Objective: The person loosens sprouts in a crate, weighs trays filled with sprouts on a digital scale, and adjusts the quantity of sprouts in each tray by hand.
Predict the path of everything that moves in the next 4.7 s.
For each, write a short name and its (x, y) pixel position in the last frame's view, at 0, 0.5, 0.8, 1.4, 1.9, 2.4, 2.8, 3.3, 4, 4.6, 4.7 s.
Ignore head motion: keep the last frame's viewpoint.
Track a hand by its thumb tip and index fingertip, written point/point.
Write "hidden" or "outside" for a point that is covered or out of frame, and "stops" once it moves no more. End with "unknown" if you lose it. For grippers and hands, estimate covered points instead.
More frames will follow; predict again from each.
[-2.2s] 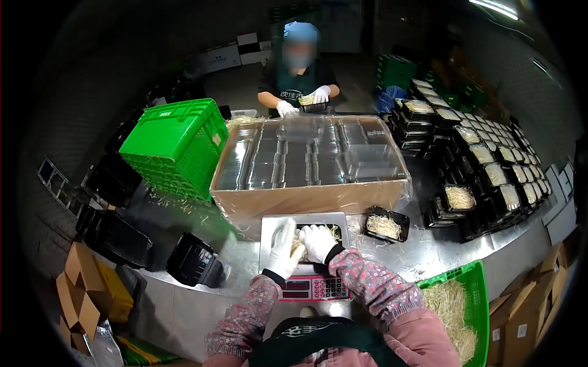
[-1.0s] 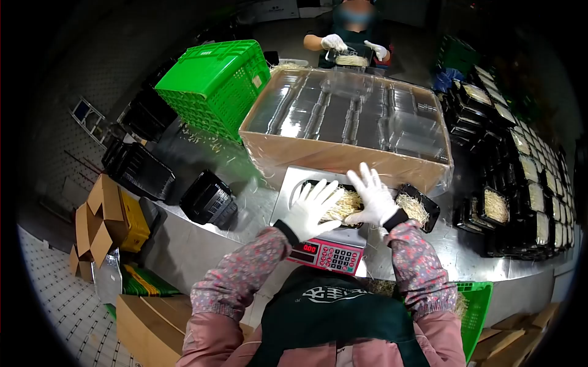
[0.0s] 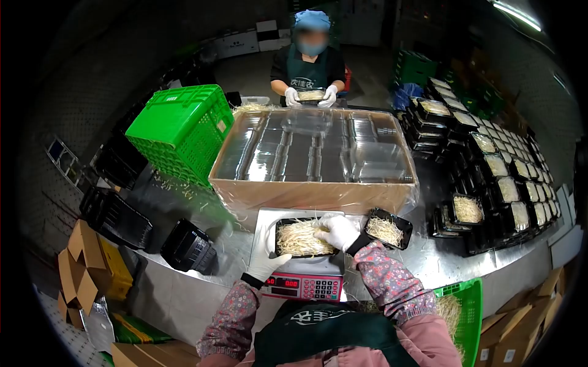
left hand: (290, 256)/(266, 225) (296, 238)/(294, 225) (297, 238)/(294, 222) (319, 251)/(314, 223) (321, 246)/(315, 219) (282, 243)/(270, 213) (305, 251)/(303, 219) (259, 239)/(257, 217) (283, 243)/(282, 225) (314, 235)/(317, 222) (315, 234)/(318, 222)
right hand: (317, 233)/(316, 225) (297, 250)/(297, 229) (322, 239)/(319, 231) (339, 247)/(338, 226) (388, 226)/(391, 223) (364, 261)/(372, 260) (310, 256)/(311, 254) (363, 229)/(357, 226) (342, 221)/(343, 206) (371, 177)/(374, 163) (379, 172)/(380, 161)

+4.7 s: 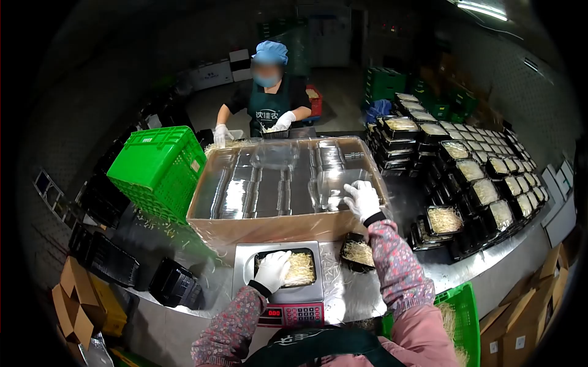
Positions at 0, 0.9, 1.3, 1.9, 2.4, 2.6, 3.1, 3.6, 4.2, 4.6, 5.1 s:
black plastic tray of sprouts: (285, 269) (284, 270) (286, 269) (286, 270) (301, 268) (336, 292) (452, 213) stops
clear plastic lid: (345, 189) (287, 251) (287, 267) (286, 269) (301, 267) (336, 291) (452, 211) stops
left hand: (289, 266)/(290, 254) (252, 261)/(253, 251) (259, 254)/(258, 249) (259, 271)/(257, 269) (272, 281)/(270, 278) (303, 282)/(302, 273) (320, 268)/(322, 257) (313, 272)/(314, 264) (378, 315)/(384, 308) (396, 328)/(401, 321) (435, 351)/(438, 346)
right hand: (344, 200)/(345, 189) (310, 252)/(310, 230) (307, 250)/(312, 246) (309, 266)/(318, 265) (329, 283)/(337, 279) (351, 282)/(354, 273) (458, 217)/(460, 220) (461, 245)/(457, 247) outside outside outside

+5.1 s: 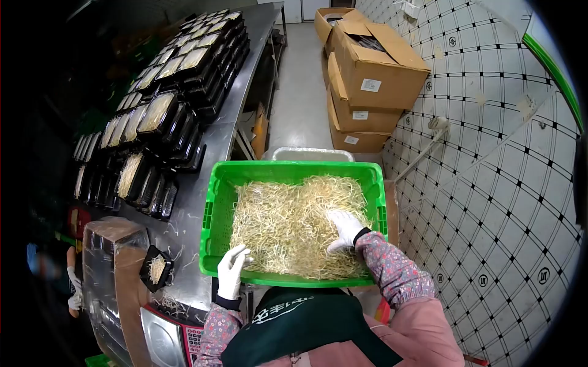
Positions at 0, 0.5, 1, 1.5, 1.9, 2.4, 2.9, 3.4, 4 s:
left hand: (241, 256)/(242, 247) (214, 251)/(215, 243) (216, 236)/(213, 223) (252, 269)/(256, 255) (252, 209)/(245, 193) (259, 259)/(257, 230) (255, 257)/(246, 218) (240, 246)/(241, 234) (221, 254)/(219, 239)
right hand: (330, 248)/(331, 215) (337, 218)/(341, 192) (264, 250)/(261, 215) (272, 272)/(267, 248) (258, 214)/(262, 193) (279, 251)/(271, 234) (277, 230)/(271, 218) (288, 208)/(286, 202) (261, 224)/(267, 197)

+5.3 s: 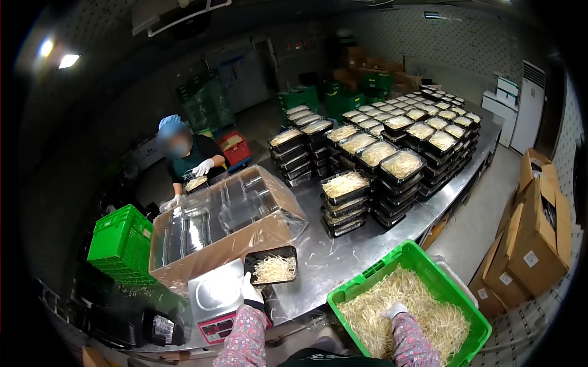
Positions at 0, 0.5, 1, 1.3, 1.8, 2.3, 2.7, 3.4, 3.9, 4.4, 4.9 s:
black plastic tray of sprouts: (271, 266) (249, 277) (217, 290) (215, 289) (213, 288) (215, 288) (215, 285) (214, 284) (206, 283) (211, 282) (203, 281)
large handful of bean sprouts: (393, 306) (388, 283) (201, 275) (203, 289) (207, 287) (216, 285) (220, 280) hidden hidden hidden hidden
left hand: (248, 273)/(248, 271) (221, 285)/(224, 278) (195, 295)/(193, 287) (196, 292)/(188, 284) (198, 292)/(194, 280) (215, 293)/(207, 276) (217, 290)/(208, 273) (210, 289)/(204, 279) (194, 290)/(185, 276) (217, 294)/(209, 272) (201, 299)/(188, 272)
right hand: (378, 315)/(396, 305) (383, 292)/(386, 280) (207, 284)/(205, 269) (207, 300)/(199, 279) (211, 286)/(202, 266) (229, 289)/(224, 270) (230, 267)/(233, 266) (214, 292)/(213, 277) (221, 311)/(220, 307) (213, 292)/(218, 291) (209, 276)/(207, 265)

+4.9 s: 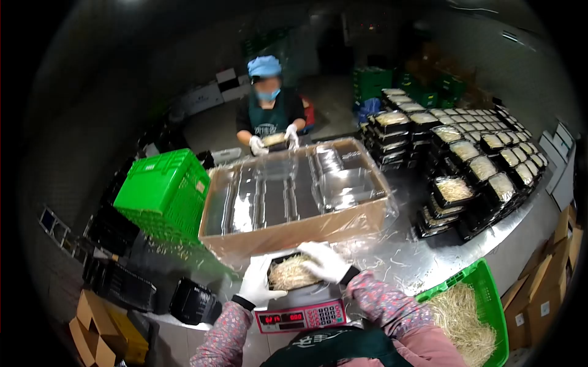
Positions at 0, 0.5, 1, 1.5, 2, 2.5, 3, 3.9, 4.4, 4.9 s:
black plastic tray of sprouts: (296, 271) (296, 269) (297, 263) (306, 264) (310, 265) (312, 262) (290, 265) (290, 265) (297, 267) (298, 269)
small bunch of bean sprouts: hidden hidden hidden hidden (448, 319) (461, 282) (313, 241) hidden hidden hidden
left hand: (285, 292)/(273, 255) (286, 282)/(280, 256) (295, 264)/(297, 255) (296, 264)/(296, 249) (298, 263)/(297, 248) (286, 265)/(285, 252) (222, 286)/(221, 277) (285, 260)/(275, 243) (299, 270)/(296, 256) (257, 266)/(251, 253)
right hand: (305, 265)/(301, 249) (291, 281)/(289, 258) (297, 278)/(301, 255) (483, 304)/(484, 304) (431, 324)/(442, 318) (455, 285)/(455, 283) (316, 246)/(314, 239) (307, 239)/(306, 221) (287, 276)/(300, 251) (315, 274)/(312, 260)

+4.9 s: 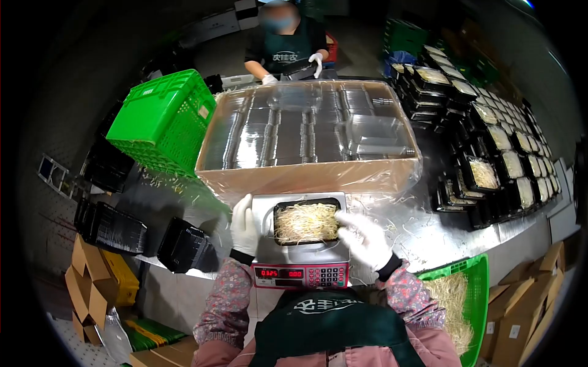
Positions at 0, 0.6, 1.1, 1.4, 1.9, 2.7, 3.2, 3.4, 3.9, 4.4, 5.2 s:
black plastic tray of sprouts: (307, 222) (307, 222) (318, 220) (319, 221) (317, 221) (312, 220) (310, 221) (310, 221) (311, 224) (313, 226) (314, 221)
small bunch of bean sprouts: hidden hidden (438, 308) (436, 307) (444, 242) (321, 218) hidden hidden hidden hidden hidden
left hand: (261, 214)/(256, 198) (285, 221)/(281, 194) (324, 231)/(332, 207) (322, 231)/(330, 207) (301, 214)/(299, 192) (306, 221)/(303, 206) (282, 221)/(275, 198) (259, 203)/(244, 187) (320, 235)/(311, 207) (283, 219)/(273, 195) (313, 225)/(312, 208)
right hand: (335, 239)/(333, 220) (455, 263)/(467, 252) (426, 307)/(440, 303) (431, 305)/(440, 305) (441, 256)/(443, 246) (329, 222)/(328, 212) (396, 213)/(395, 208) (387, 230)/(393, 205) (331, 231)/(333, 217) (392, 220)/(395, 211) (307, 231)/(317, 206)

